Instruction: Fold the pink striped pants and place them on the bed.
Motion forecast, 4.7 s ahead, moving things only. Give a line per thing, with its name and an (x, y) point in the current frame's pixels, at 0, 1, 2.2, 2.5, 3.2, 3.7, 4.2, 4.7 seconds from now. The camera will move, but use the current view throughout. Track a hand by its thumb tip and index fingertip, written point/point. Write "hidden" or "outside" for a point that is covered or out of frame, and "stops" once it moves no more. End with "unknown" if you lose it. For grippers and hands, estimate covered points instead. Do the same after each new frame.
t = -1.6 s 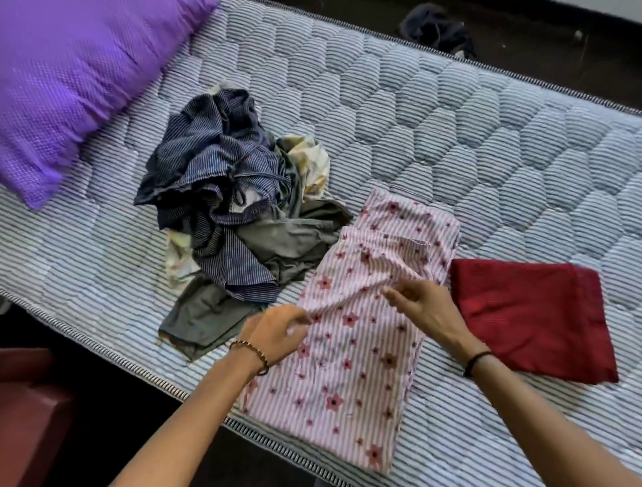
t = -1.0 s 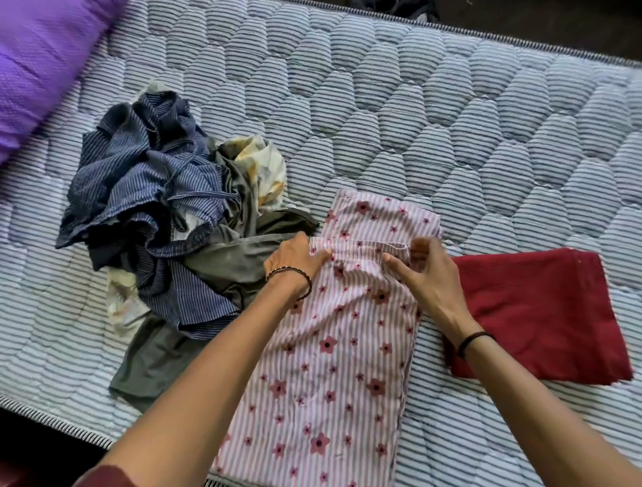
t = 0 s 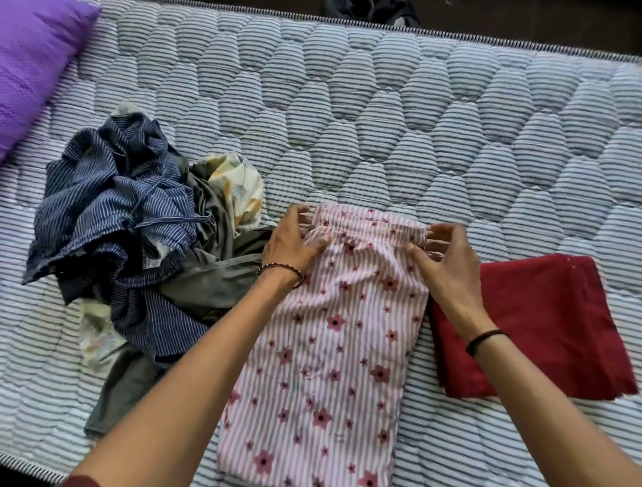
pink striped floral pants: (329, 341) (336, 358) (334, 345) (344, 339) (357, 280) (356, 276) (350, 273) (352, 278)
left hand: (324, 239)/(310, 216) (300, 371)/(308, 348) (254, 441)/(252, 380) (291, 304)/(293, 316) (309, 217)/(309, 227) (356, 252)/(354, 237) (362, 259)/(361, 226) (349, 235)/(310, 218)
right hand: (411, 247)/(432, 234) (359, 360)/(359, 353) (342, 458)/(344, 454) (376, 351)/(378, 366) (410, 227)/(413, 226) (384, 252)/(381, 244) (376, 249)/(380, 221) (392, 227)/(414, 240)

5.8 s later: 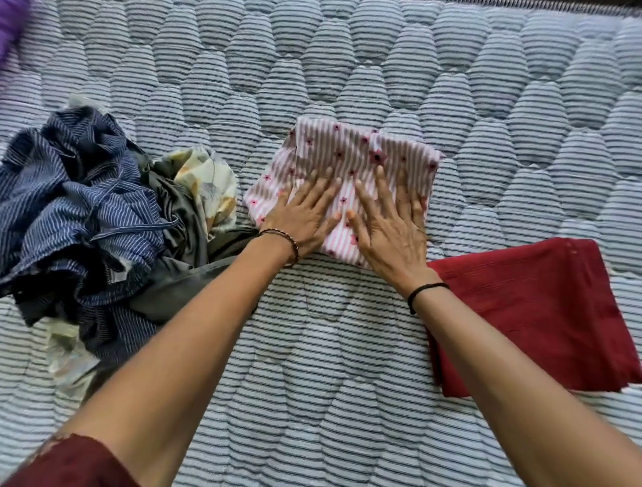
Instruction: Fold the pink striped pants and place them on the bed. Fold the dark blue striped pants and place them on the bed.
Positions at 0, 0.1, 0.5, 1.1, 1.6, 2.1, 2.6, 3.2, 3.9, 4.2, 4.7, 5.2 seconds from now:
dark blue striped pants: (78, 221) (78, 221) (78, 221) (78, 221) (79, 243) outside outside hidden hidden hidden hidden hidden
left hand: (337, 213)/(337, 180) (338, 212)/(337, 177) (292, 233)/(296, 197) (75, 312)/(79, 270) (52, 342)/(14, 278) outside unknown
right hand: (354, 212)/(362, 180) (353, 213)/(361, 180) (303, 229)/(305, 198) (95, 295)/(123, 242) (62, 330)/(77, 324) outside unknown

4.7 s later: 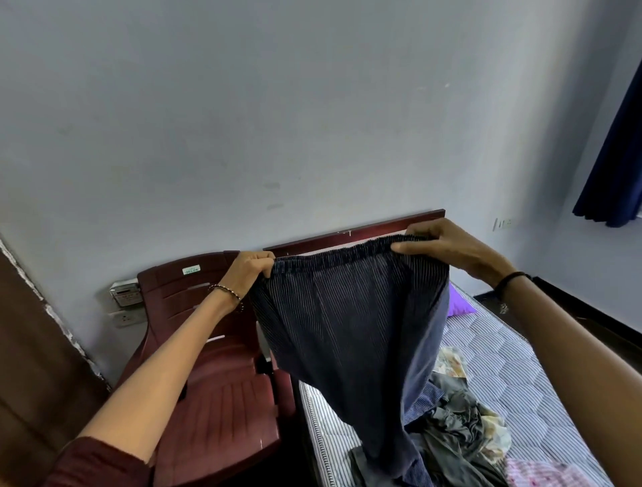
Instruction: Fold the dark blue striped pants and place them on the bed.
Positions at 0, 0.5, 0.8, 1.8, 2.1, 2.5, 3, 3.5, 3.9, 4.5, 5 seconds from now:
dark blue striped pants: (363, 336) (360, 335) (354, 353) (341, 298) (336, 299) (315, 314) (310, 337) (315, 338) (310, 345) (317, 335) (329, 337)
left hand: (272, 272)/(267, 275) (277, 300)/(268, 311) (263, 281)/(254, 288) (230, 206)/(222, 181) (227, 202)/(224, 214) (220, 225)/(154, 241) (248, 269)/(196, 200) (278, 250)/(281, 197) (289, 257)/(300, 206) (249, 260)/(256, 254) (246, 281)/(231, 287)
right hand: (395, 245)/(405, 256) (414, 230)/(407, 243) (407, 267)/(436, 276) (419, 218)/(416, 207) (407, 213)/(394, 210) (365, 232)/(348, 227) (344, 247)/(322, 248) (317, 225)/(295, 213) (307, 235)/(303, 241) (329, 223)/(327, 234) (337, 231)/(330, 233)

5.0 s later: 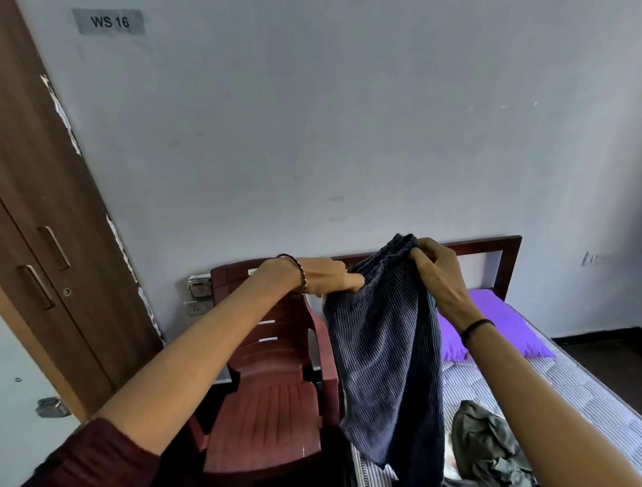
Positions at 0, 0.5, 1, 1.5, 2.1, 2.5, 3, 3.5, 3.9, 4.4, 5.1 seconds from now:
dark blue striped pants: (388, 356) (385, 340) (384, 369) (387, 370) (387, 404) (379, 414) (374, 404) (375, 383) (383, 390) (380, 384) (390, 389)
left hand: (309, 289)/(294, 292) (352, 280)/(353, 270) (348, 283)/(353, 291) (350, 326)/(354, 322) (343, 350)/(349, 349) (329, 330)/(334, 334) (325, 326)/(315, 318) (322, 294)/(310, 272) (325, 307)/(304, 275) (338, 309)/(344, 286) (351, 293)/(337, 257)
right hand: (409, 249)/(401, 251) (422, 247)/(426, 253) (425, 271)/(416, 279) (421, 291)/(402, 301) (414, 335)/(402, 341) (413, 316)/(400, 332) (411, 323)/(406, 330) (417, 312)/(417, 315) (422, 314)/(423, 318) (433, 320)/(427, 302) (438, 312)/(433, 301)

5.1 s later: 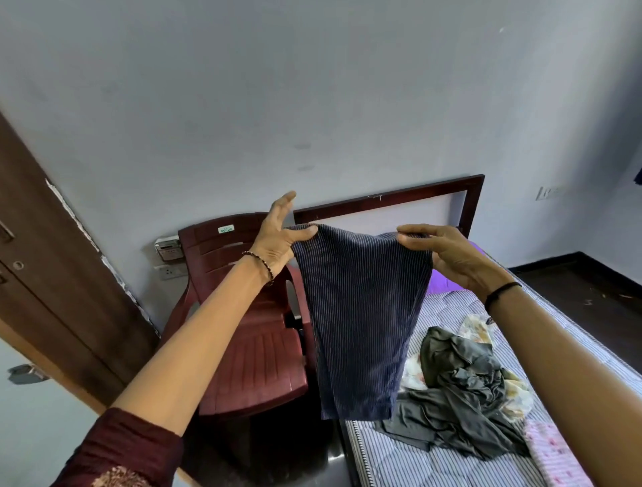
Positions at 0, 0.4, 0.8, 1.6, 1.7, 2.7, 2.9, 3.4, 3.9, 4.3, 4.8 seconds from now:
dark blue striped pants: (361, 316) (352, 321) (353, 320) (352, 320) (355, 326) (436, 437) (427, 425) (413, 422) (414, 443) (416, 459) (416, 458)
left hand: (319, 233)/(303, 199) (321, 250)/(308, 232) (315, 238)/(302, 220) (310, 250)/(307, 249) (313, 254)/(308, 256) (386, 349)/(381, 360) (388, 351)/(383, 359) (384, 356)/(375, 353) (400, 454)/(395, 454) outside (421, 486)/(418, 474)
right hand: (402, 243)/(398, 234) (398, 261)/(394, 255) (392, 250)/(392, 254) (392, 267)/(404, 271) (393, 269)/(408, 277) (460, 346)/(461, 361) (452, 350)/(456, 369) (436, 363)/(439, 370) (461, 453)/(463, 455) (470, 479)/outside (447, 458)/(453, 470)

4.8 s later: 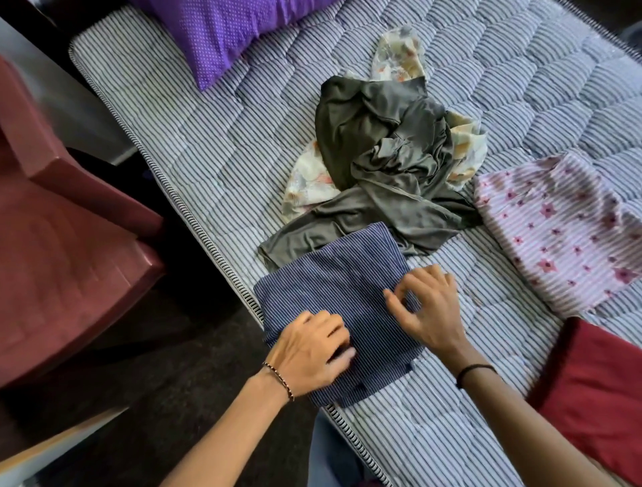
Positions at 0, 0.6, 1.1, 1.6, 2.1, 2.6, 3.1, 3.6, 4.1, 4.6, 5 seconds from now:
dark blue striped pants: (341, 311) (345, 315) (352, 319) (368, 321) (442, 303) (559, 230) (575, 230) (576, 232) (586, 229) (581, 226) (581, 226)
left hand: (356, 349)/(348, 329) (324, 281)/(307, 256) (324, 275)/(303, 261) (348, 275)/(336, 262) (398, 268)/(392, 254) (553, 177)/(530, 178) (555, 176)/(540, 164) (546, 185)/(528, 167) (566, 250)/(576, 217) (540, 258)/(562, 218) (524, 251)/(544, 221)
right hand: (385, 292)/(396, 301) (377, 284)/(394, 263) (376, 277)/(394, 293) (397, 303)/(402, 286) (485, 284)/(486, 273) (620, 232)/(595, 231) outside/(640, 236) outside (601, 233)/(605, 228) (557, 236)/(588, 222) (553, 234)/(567, 228)

